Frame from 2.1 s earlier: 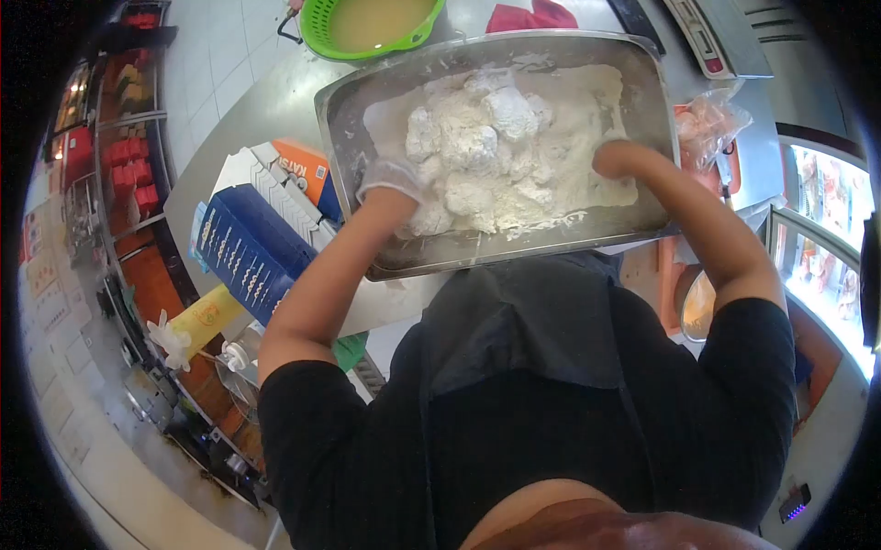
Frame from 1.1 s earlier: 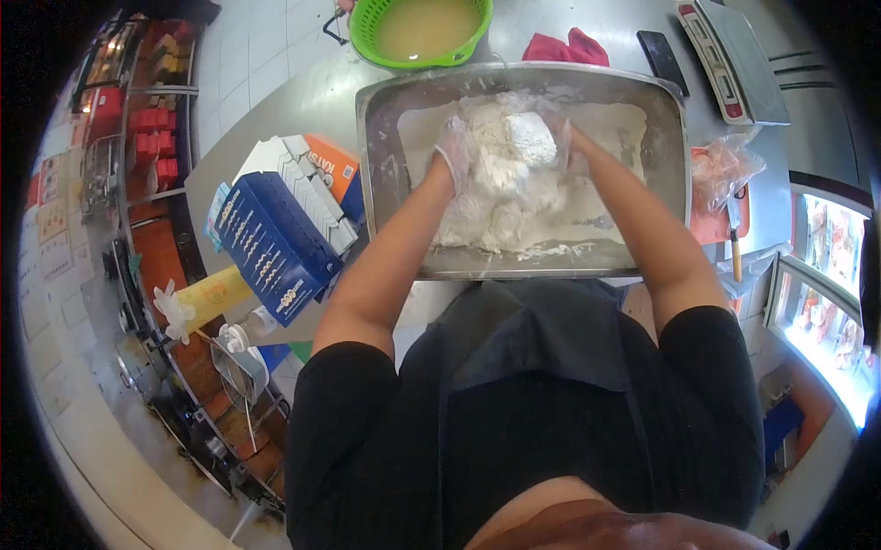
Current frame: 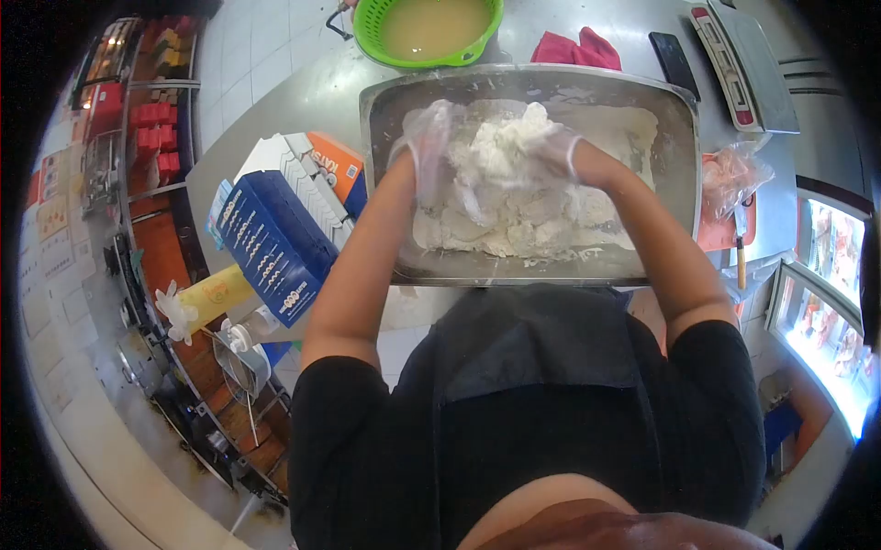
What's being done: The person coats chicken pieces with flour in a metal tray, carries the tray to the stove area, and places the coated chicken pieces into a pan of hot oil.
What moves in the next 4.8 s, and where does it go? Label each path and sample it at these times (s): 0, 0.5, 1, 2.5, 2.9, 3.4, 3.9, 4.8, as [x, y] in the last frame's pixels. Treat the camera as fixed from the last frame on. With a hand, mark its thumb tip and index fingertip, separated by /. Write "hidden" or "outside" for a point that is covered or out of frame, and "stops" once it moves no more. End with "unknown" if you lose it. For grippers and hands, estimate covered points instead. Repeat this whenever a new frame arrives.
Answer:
left hand: [444, 108]/[456, 106] [485, 166]/[504, 180] [490, 146]/[517, 137] [554, 240]/[563, 224] [518, 195]/[532, 176] [472, 138]/[507, 123] [481, 165]/[551, 157] [502, 202]/[532, 171]
right hand: [537, 153]/[521, 141] [552, 158]/[542, 161] [551, 179]/[550, 167] [543, 132]/[531, 114] [558, 137]/[548, 115] [485, 265]/[486, 254] [498, 212]/[491, 163] [570, 166]/[566, 137]

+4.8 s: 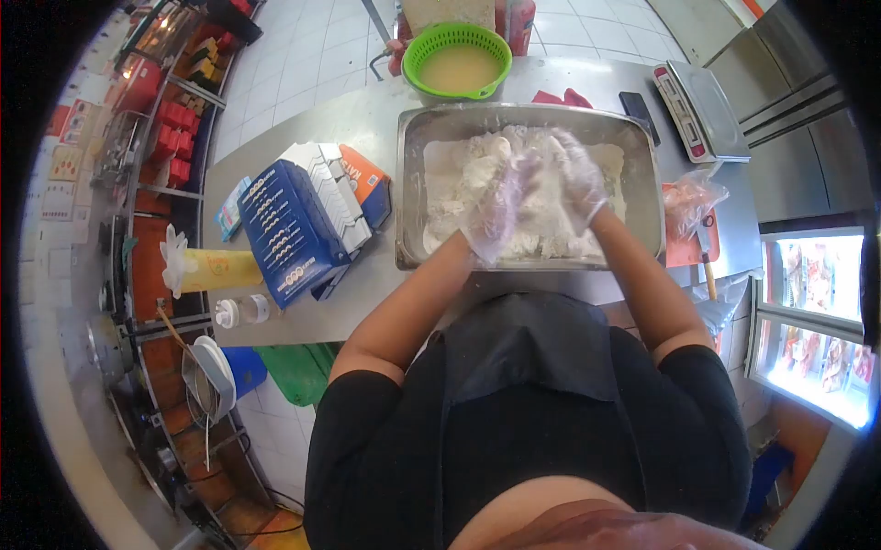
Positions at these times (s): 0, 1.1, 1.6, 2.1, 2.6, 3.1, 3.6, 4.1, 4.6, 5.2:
rectangular metal tray of flour: [529, 186] [532, 236] [411, 415] [337, 489] [299, 536] [244, 532] [210, 519] [203, 529] [182, 515] [182, 510]
left hand: [508, 164]/[527, 159] [401, 277]/[383, 256] [356, 467]/[340, 461] [358, 533]/[348, 534] outside outside outside outside [200, 542]/[201, 543] [194, 536]/[200, 536]
right hand: [553, 154]/[551, 138] [641, 221]/[640, 218] [513, 359]/[507, 364] [342, 434]/[339, 435] [262, 474]/[259, 467] [209, 492]/[207, 490] [184, 487]/[184, 485] [185, 499]/[184, 497] [175, 488]/[175, 487] [176, 485]/[174, 482]

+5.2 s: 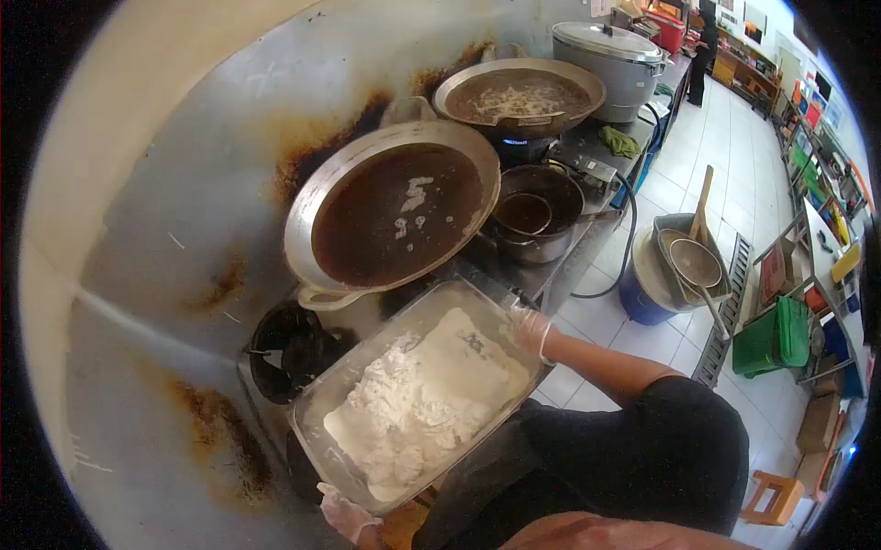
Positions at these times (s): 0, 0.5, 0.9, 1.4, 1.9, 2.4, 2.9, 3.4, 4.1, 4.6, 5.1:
flour-coated chicken piece: hidden hidden hidden hidden hidden [420, 403] [408, 398] [405, 409] [431, 376] [392, 363] [440, 350]
flour-coated chicken piece: hidden hidden hidden hidden hidden hidden [385, 433] [401, 441] [372, 451] [376, 453] [373, 463]
left hand: [328, 482]/[341, 489] [352, 490]/[333, 490] [350, 495]/[332, 488] [349, 500]/[334, 488] [350, 503]/[337, 492] [300, 498]/[308, 497] [392, 440]/[382, 426] [407, 434]/[411, 429] [383, 460]/[380, 438] [381, 467]/[379, 453] [380, 476]/[377, 465]
right hand: [517, 331]/[518, 323] [484, 342]/[487, 329] [442, 394]/[440, 389] [427, 433]/[415, 426] [441, 437]/[437, 426] [423, 423]/[431, 403] [417, 418]/[403, 405] [423, 420]/[403, 410] [436, 389]/[426, 366] [392, 356]/[388, 352] [443, 346]/[431, 336]

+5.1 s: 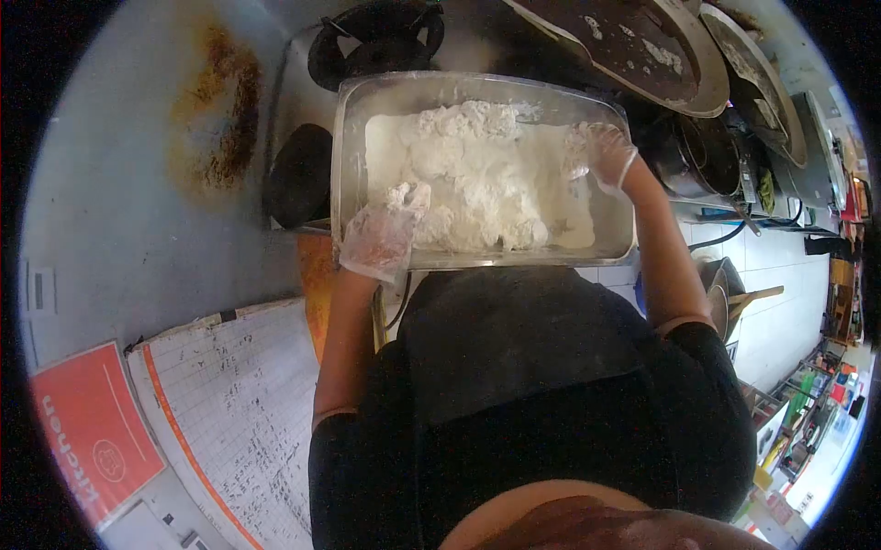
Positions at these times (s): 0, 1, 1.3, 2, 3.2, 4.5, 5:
flour-coated chicken piece: [575, 151] [518, 160] [503, 161] [524, 146] [630, 59] hidden hidden
flour-coated chicken piece: [407, 201] [423, 184] [447, 175] [407, 169] [404, 178] [427, 211] [428, 205]
left hand: [403, 221]/[409, 206] [423, 206]/[434, 179] [447, 193]/[443, 166] [415, 188]/[414, 174] [408, 197]/[412, 181] [428, 225]/[424, 218] [428, 216]/[431, 205]
right hand: [585, 152]/[578, 133] [542, 169]/[524, 146] [497, 178]/[488, 153] [547, 151]/[530, 136] [659, 59]/[644, 46] [524, 215]/[517, 199] [536, 200]/[522, 187]

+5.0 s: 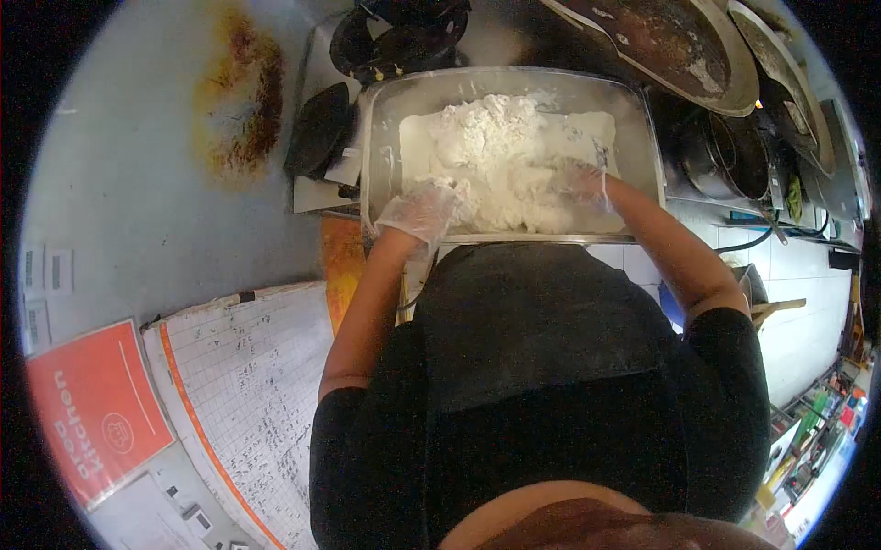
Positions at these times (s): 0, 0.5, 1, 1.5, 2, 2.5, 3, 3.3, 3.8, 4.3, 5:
flour-coated chicken piece: [449, 194] [467, 144] [482, 145] [477, 170] [425, 166] [440, 185] stops
flour-coated chicken piece: [548, 181] [549, 148] [548, 127] [522, 181] [618, 73] [710, 54] hidden hidden hidden hidden hidden
flour-coated chicken piece: hidden hidden hidden hidden hidden hidden hidden hidden hidden [574, 160] [619, 76]
left hand: [448, 205]/[451, 194] [474, 166]/[483, 153] [487, 158]/[489, 143] [491, 167]/[495, 154] [430, 192]/[436, 165] [442, 204]/[447, 180] [444, 205]/[452, 178] [441, 205]/[454, 182] [441, 201]/[454, 180] [441, 202]/[450, 181] [438, 210]/[447, 191]
right hand: [558, 193]/[544, 180] [557, 158]/[542, 145] [535, 132]/[525, 117] [540, 180]/[535, 164] [659, 99]/[641, 65] [735, 60]/[731, 53] [719, 12]/outside [586, 187]/[574, 173] [556, 209]/[549, 204] [575, 168]/[564, 148] [646, 74]/[627, 44]

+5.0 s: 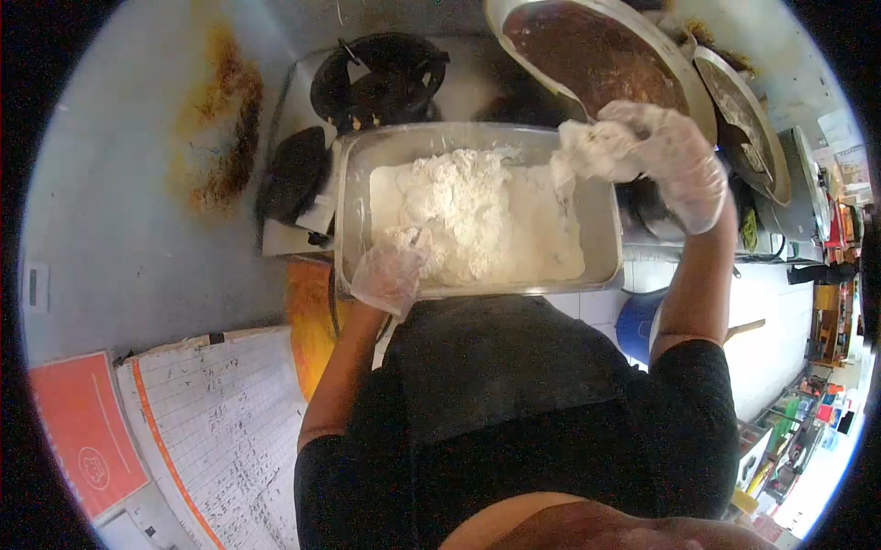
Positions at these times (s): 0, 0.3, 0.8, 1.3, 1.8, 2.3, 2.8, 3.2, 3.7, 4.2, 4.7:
flour-coated chicken piece: [592, 151] [605, 76] [575, 27] hidden hidden hidden hidden hidden hidden hidden hidden
flour-coated chicken piece: hidden hidden hidden hidden [493, 197] [528, 182] [523, 195] [548, 158] [666, 102] [663, 126] [657, 127]
right hand: [617, 150]/[603, 119] [626, 79]/[610, 57] [566, 41]/[566, 26] [484, 199]/[485, 191] [494, 191]/[486, 187] [546, 191]/[537, 172] [531, 191]/[522, 182] [583, 144]/[573, 138] [715, 93]/[696, 64] [684, 121]/[681, 104] [518, 206]/[513, 195]

